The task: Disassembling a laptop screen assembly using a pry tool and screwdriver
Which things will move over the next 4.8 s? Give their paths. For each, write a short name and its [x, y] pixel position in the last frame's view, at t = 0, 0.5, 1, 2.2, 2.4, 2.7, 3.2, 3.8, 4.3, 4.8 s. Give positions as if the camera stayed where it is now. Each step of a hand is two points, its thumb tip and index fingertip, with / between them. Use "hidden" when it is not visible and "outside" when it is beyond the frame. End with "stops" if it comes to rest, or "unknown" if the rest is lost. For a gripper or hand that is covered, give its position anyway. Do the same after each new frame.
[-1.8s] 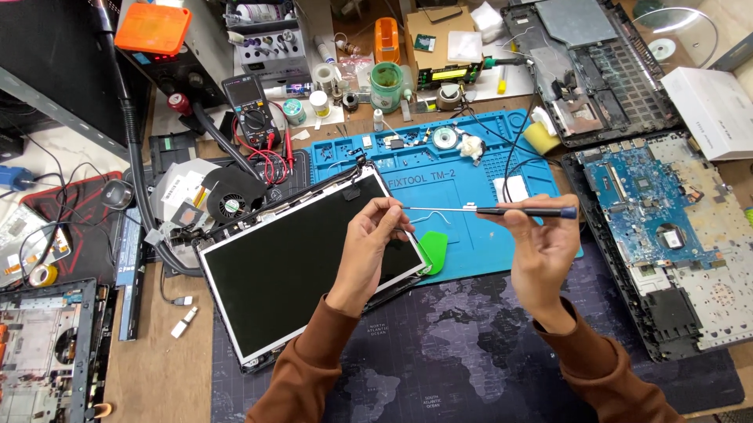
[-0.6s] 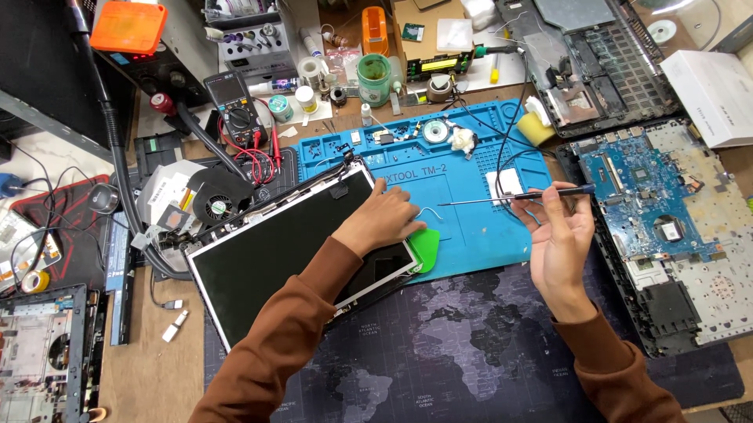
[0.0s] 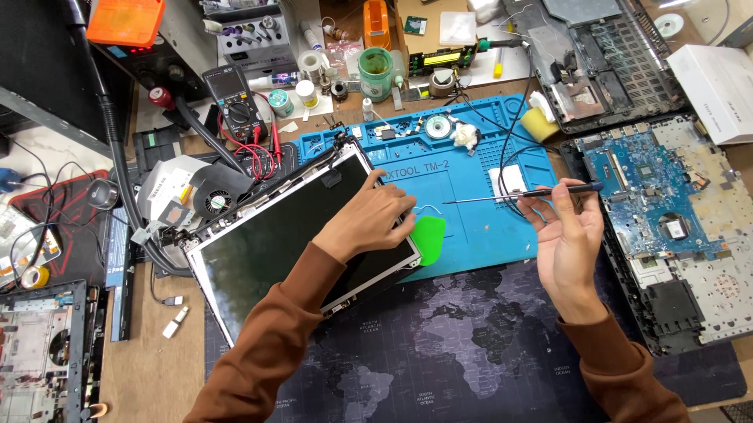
black screwdriver with blue cap: [526, 194] [531, 211] [559, 210] [536, 277] [537, 277] [540, 275] [538, 275] stops
laptop screen assembly: [301, 249] [302, 251] [300, 244] [291, 258] stops
green plastic pry pick: [428, 240] [428, 244] [422, 263] [411, 296] stops
left hand: [417, 217]/[398, 222] [413, 224]/[398, 225] [394, 233]/[387, 238] [394, 289]/[379, 264] [403, 322]/[380, 258] [398, 351]/[382, 260] [400, 345]/[378, 262] [399, 351]/[378, 261] [400, 347]/[377, 259] [404, 339]/[380, 255]
right hand: [564, 187]/[568, 182] [554, 181]/[549, 176] [603, 195]/[609, 170] [568, 277]/[591, 247] [568, 276]/[592, 248] [574, 273]/[597, 246] [572, 271]/[595, 247] [573, 269]/[595, 243] [573, 268]/[596, 243] [569, 269]/[588, 242]

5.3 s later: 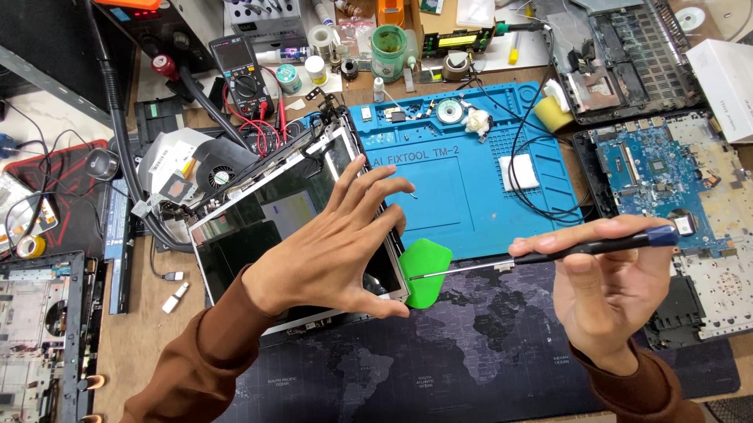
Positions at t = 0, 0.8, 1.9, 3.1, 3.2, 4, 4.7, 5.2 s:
black screwdriver with blue cap: [544, 256] [517, 224] [490, 220] [467, 213] stops
green plastic pry pick: [425, 271] [432, 260] [426, 248] [417, 239] stops
left hand: [414, 320]/[392, 234] [423, 306]/[400, 225] [395, 278]/[394, 228] [390, 265]/[406, 231] stops
right hand: [578, 255]/[603, 229] [544, 210]/[612, 184] [526, 205]/[562, 190] [493, 198]/[520, 186] [494, 198]/[520, 187] [496, 194]/[522, 185] [498, 193]/[523, 187] [496, 193]/[517, 184]

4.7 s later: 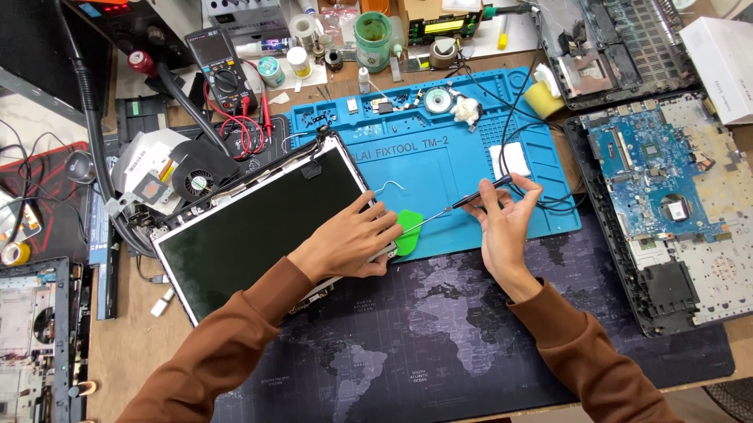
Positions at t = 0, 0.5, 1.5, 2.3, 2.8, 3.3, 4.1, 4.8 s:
black screwdriver with blue cap: [459, 204] [457, 202] [462, 203] [460, 203] [459, 204] [472, 198] [422, 246] [430, 240]
left hand: [384, 258]/[390, 233] [382, 257]/[392, 233] [380, 261]/[392, 231] [392, 239]/[381, 231] [395, 239]/[384, 232] [391, 233]/[388, 230] stops
right hand: [488, 183]/[513, 177] [485, 183]/[508, 174] [489, 189]/[515, 174] [490, 189]/[516, 172] [489, 189]/[516, 172] [507, 181]/[531, 167] [385, 246]/[392, 245] [388, 241]/[392, 238]

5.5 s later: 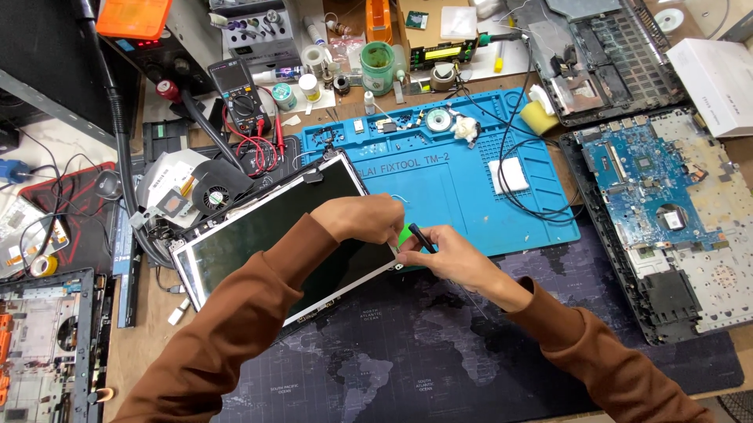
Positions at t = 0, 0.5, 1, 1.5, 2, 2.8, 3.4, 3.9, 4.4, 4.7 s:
black screwdriver with blue cap: [437, 255] [439, 262] [461, 240] [496, 210] [473, 206] [474, 205] [474, 206] [476, 204] [480, 206] [489, 203]
left hand: [395, 244]/[389, 245] [396, 248]/[392, 246] [397, 246]/[397, 241] [400, 238]/[402, 233] [411, 238]/[405, 234] [407, 234]/[402, 231] [407, 231]/[400, 228] [404, 228]/[398, 227] [402, 227]/[399, 225] [406, 233]/[405, 224]
right hand: [396, 258]/[403, 257] [398, 264]/[402, 259] [431, 201]/[435, 220] [567, 155]/[551, 203] [537, 155]/[521, 200] [543, 157]/[522, 202] [543, 174]/[530, 205] [532, 191]/[519, 205] [511, 198]/[515, 183] [525, 196]/[544, 184]

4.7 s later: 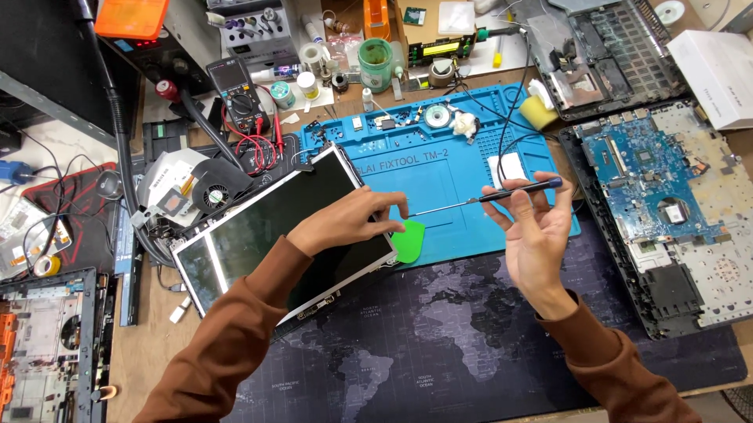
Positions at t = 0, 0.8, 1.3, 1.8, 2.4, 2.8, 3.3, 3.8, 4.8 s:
black screwdriver with blue cap: [485, 199] [498, 212] [496, 198] [472, 193] [462, 191] [468, 189] [495, 183] [491, 186] [485, 225]
left hand: [402, 230]/[401, 221] [401, 236]/[397, 232] [402, 237]/[400, 230] [403, 232]/[396, 225] [401, 232]/[393, 224] [401, 235]/[394, 223] [388, 228]/[386, 229] [390, 237]/[390, 238] [357, 249]/[345, 269]
right hand: [521, 192]/[540, 179] [516, 198]/[535, 179] [526, 180]/[546, 167] [499, 175]/[519, 163] [479, 178]/[506, 159] [490, 176]/[513, 158] [528, 171]/[552, 157] [523, 171]/[547, 156] [529, 214]/[583, 185]

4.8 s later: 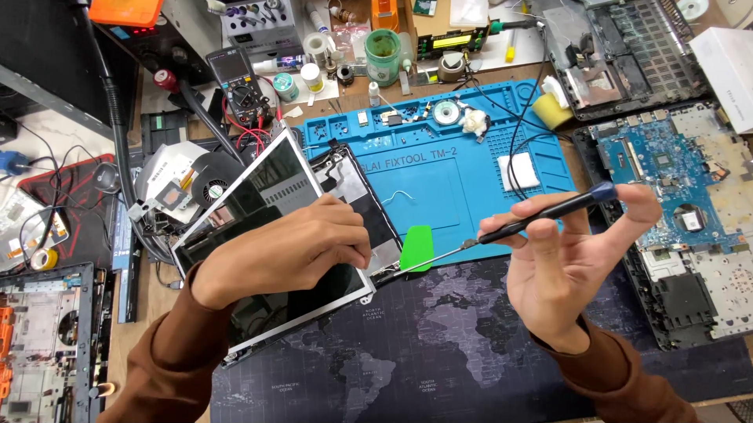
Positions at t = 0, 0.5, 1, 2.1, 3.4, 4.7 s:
black screwdriver with blue cap: [500, 234] [487, 229] [493, 233] [485, 235] [473, 216] [465, 221]
laptop screen assembly: [273, 244] [272, 242] [271, 243] [273, 245] [276, 247] [285, 256]
left hand: [364, 254]/[351, 275] [366, 251]/[351, 273] [362, 257]/[354, 276] [366, 257]/[360, 276] [382, 252]/[378, 269] [404, 250]/[393, 254]
right hand: [549, 224]/[609, 195] [530, 216]/[586, 190] [540, 221]/[595, 193] [525, 230]/[591, 193] [531, 190]/[560, 167] [503, 195]/[524, 188]

